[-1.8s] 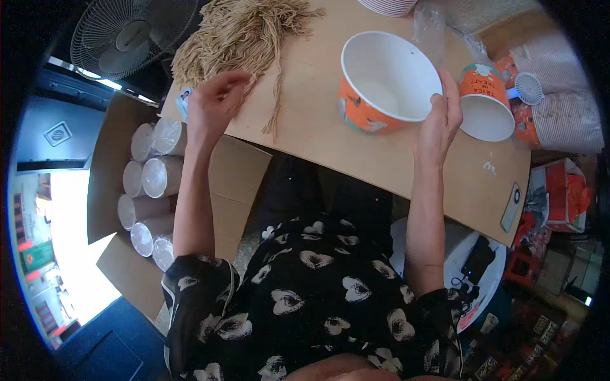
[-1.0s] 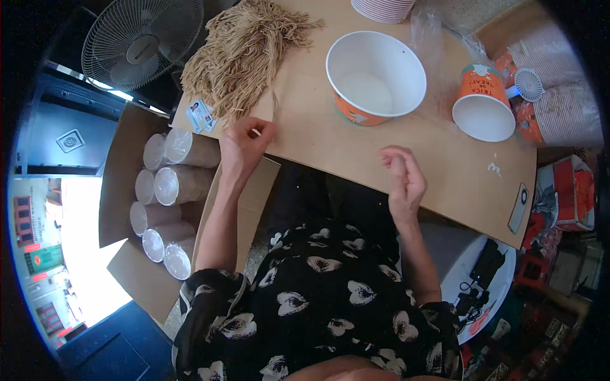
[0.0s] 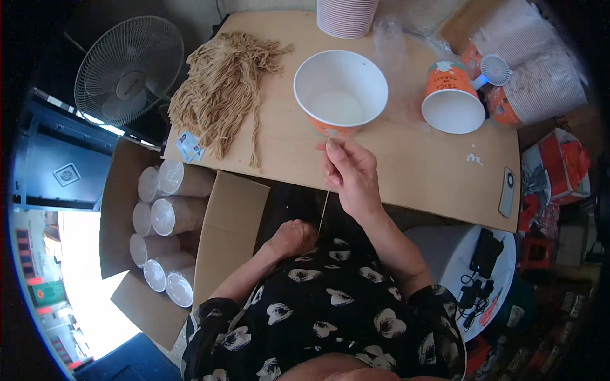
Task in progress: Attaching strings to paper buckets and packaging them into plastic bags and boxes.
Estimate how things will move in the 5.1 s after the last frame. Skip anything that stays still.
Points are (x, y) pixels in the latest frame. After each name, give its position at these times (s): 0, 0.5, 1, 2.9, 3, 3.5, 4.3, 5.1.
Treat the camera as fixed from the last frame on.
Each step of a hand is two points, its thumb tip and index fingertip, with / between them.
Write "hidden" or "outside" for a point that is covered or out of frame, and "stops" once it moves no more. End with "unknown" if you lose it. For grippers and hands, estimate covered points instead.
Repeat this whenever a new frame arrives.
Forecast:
orange paper bucket with white inside: (340, 92) (340, 92) (340, 92) (334, 94) (333, 93) (327, 86) (326, 87) (299, 91)
single piece of twine: (325, 203) (336, 198) (337, 200) (339, 163) (341, 163) (351, 160) (366, 141) (367, 104)
left hand: (311, 242)/(309, 239) (315, 205)/(315, 201) (321, 172)/(326, 166) (318, 103)/(318, 91) (324, 108)/(323, 96) (341, 126)/(345, 114) (351, 101)/(353, 100) (344, 120)/(365, 93)
right hand: (332, 144)/(320, 153) (340, 161)/(334, 167) (338, 180)/(333, 184) (340, 117)/(350, 117) (343, 117)/(352, 117) (355, 124)/(356, 123) (366, 113)/(367, 103) (382, 98)/(377, 94)

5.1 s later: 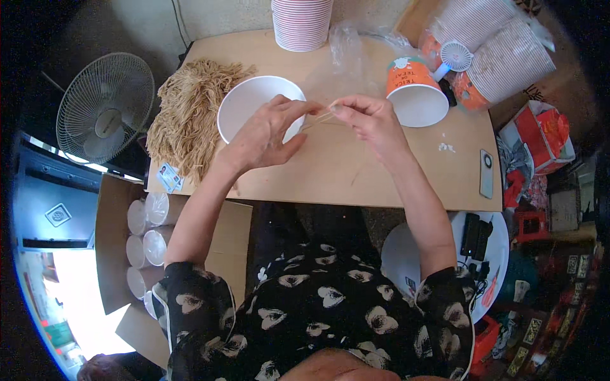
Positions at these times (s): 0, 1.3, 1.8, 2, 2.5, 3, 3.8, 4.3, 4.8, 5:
orange paper bucket with white inside: (259, 114) (260, 131) stops
single piece of twine: (324, 116) (342, 120) (345, 122) (345, 122) (334, 125) (332, 130) (330, 132) (321, 122) (322, 125) (324, 127)
left hand: (304, 135)/(320, 105) (323, 119)/(331, 119) (331, 123)/(336, 117) (331, 129)/(336, 117) (326, 131)/(332, 110) (323, 135)/(329, 115) (318, 132)/(318, 125) (314, 124)/(316, 123) stops
right hand: (337, 108)/(332, 105) (356, 120)/(352, 118) (361, 120)/(358, 119) (357, 120)/(354, 119) (342, 119)/(338, 117) (337, 121)/(334, 118) (333, 123)/(331, 128) (337, 119)/(337, 114) (325, 135)/(332, 130) (326, 134)/(331, 130)

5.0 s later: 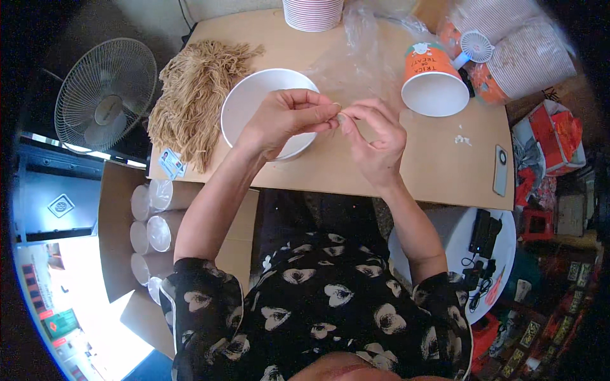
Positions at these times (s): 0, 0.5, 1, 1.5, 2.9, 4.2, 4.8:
orange paper bucket with white inside: (267, 113) (267, 113) (267, 113) (267, 113) (267, 113) (275, 122) (324, 100)
single piece of twine: (338, 112) (339, 113) (342, 115) (343, 117) (342, 126) (371, 159) (377, 185)
left hand: (329, 109)/(332, 108) (330, 109)/(334, 112) (336, 117)/(336, 114) (337, 124)/(336, 118) (332, 131)/(335, 122) (324, 153)/(327, 147) (267, 125)/(285, 122)
right hand: (341, 121)/(346, 116) (343, 121)/(346, 117) (349, 113)/(346, 115) (350, 116)/(345, 117) (344, 125)/(341, 124) (458, 185)/(443, 190) (437, 234)/(428, 230)

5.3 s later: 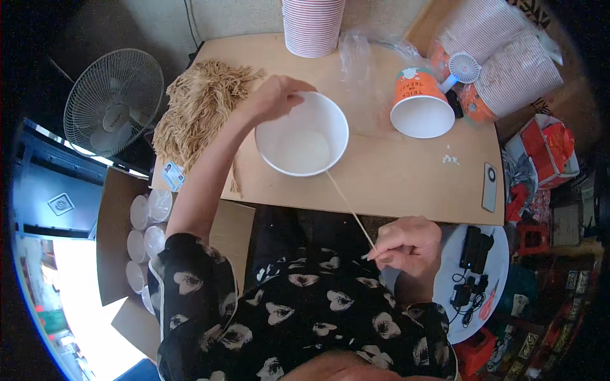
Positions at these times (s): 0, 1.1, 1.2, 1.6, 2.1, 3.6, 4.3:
single piece of twine: (350, 210) (295, 134) (295, 134) (295, 134) (293, 136) (293, 137) (289, 147)
left hand: (298, 102)/(309, 93) (321, 232)/(318, 207) (313, 232)/(312, 214) (270, 180)/(270, 172) (295, 177)/(294, 173) (297, 175)/(295, 170) (298, 178)/(297, 178)
right hand: (380, 256)/(375, 254) (322, 223)/(322, 222) (321, 225)/(320, 223) (336, 172)/(332, 161) (317, 172)/(314, 164) (304, 159)/(305, 156) (307, 164)/(306, 162)

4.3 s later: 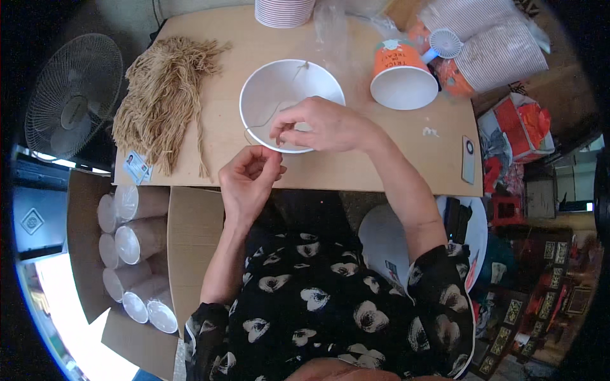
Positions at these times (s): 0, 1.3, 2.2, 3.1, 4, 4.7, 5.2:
single piece of twine: (265, 121) (275, 111) (285, 79) (293, 100) (289, 102) (296, 108) (304, 105)
left hand: (276, 155)/(275, 155) (256, 170)/(259, 163) (270, 89)/(279, 86) (270, 118)/(276, 118) (273, 114)/(277, 111) (278, 115)/(280, 112) (282, 118)/(285, 115)
right hand: (287, 139)/(284, 137) (299, 121)/(295, 121) (289, 111)/(289, 106) (299, 96)/(294, 101) (306, 91)/(295, 88) (292, 127)/(297, 120) (298, 125)/(298, 119)

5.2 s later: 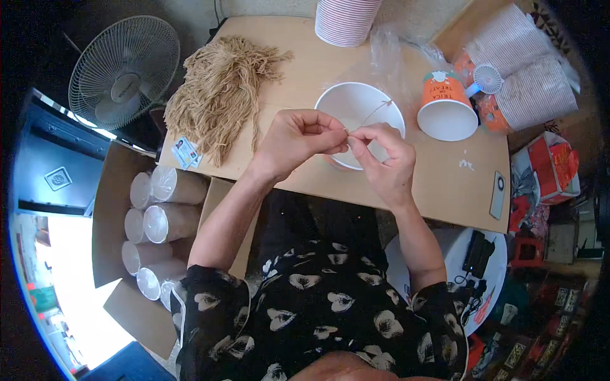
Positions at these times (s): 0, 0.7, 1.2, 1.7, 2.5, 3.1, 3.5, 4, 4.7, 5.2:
orange paper bucket with white inside: (359, 126) (359, 126) (359, 126) (359, 126) (359, 126) (359, 126) (359, 126) (359, 126) (421, 82) outside
single piece of twine: (360, 125) (362, 123) (364, 124) (366, 126) (357, 135) (357, 136) (360, 139) (380, 141) (437, 131) hidden
left hand: (340, 134)/(342, 131) (347, 141)/(348, 136) (350, 140)/(350, 134) (348, 141)/(349, 136) (346, 147)/(342, 141) (346, 147)/(341, 144) (351, 149)/(353, 141) (354, 146)/(356, 145) (336, 118)/(360, 111) outside
right hand: (353, 142)/(354, 136) (358, 134)/(357, 133) (362, 135)/(359, 134) (365, 135)/(361, 131) (355, 141)/(355, 137) (361, 136)/(355, 135) (368, 129)/(365, 131) (384, 144)/(380, 143) (487, 114)/(477, 111) (511, 9)/outside

